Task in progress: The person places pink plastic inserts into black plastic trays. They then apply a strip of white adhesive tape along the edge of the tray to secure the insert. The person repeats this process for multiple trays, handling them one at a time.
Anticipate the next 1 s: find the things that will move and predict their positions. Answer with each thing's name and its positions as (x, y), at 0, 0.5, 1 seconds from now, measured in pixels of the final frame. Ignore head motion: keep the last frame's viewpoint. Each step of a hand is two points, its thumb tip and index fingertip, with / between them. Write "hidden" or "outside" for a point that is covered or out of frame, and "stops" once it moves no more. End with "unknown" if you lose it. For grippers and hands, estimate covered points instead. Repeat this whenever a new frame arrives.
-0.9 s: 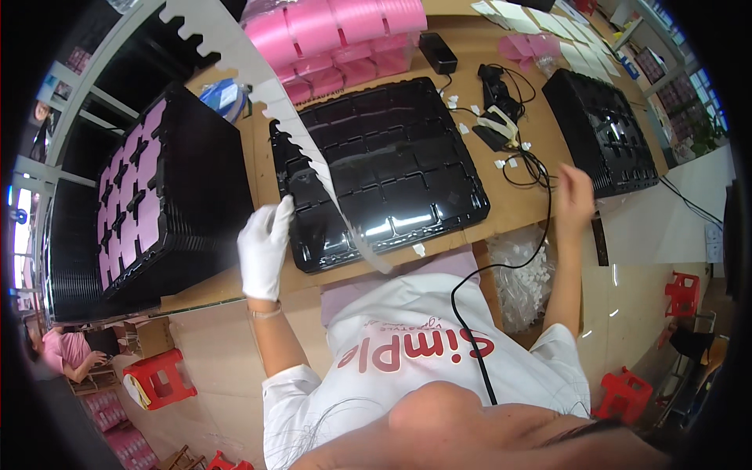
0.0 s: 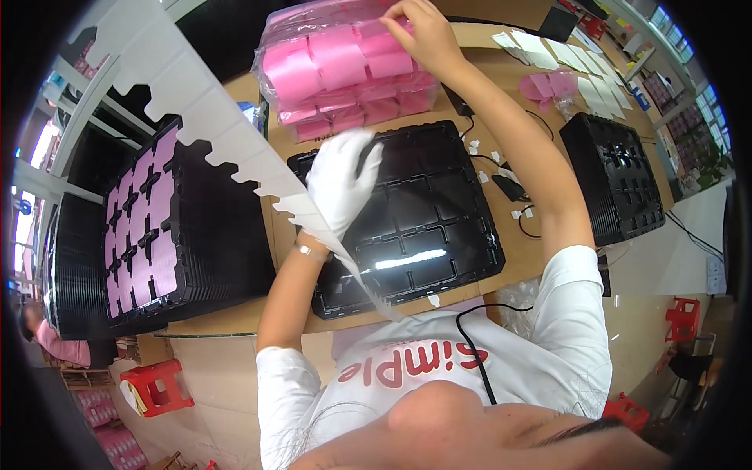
pink foam insert sheet: (338, 55) (354, 62) (368, 107)
left hand: (377, 149)/(368, 135) (360, 69)/(355, 42) (250, 152)/(280, 138)
right hand: (389, 19)/(394, 16) (386, 104)/(394, 85) (453, 119)/(450, 115)

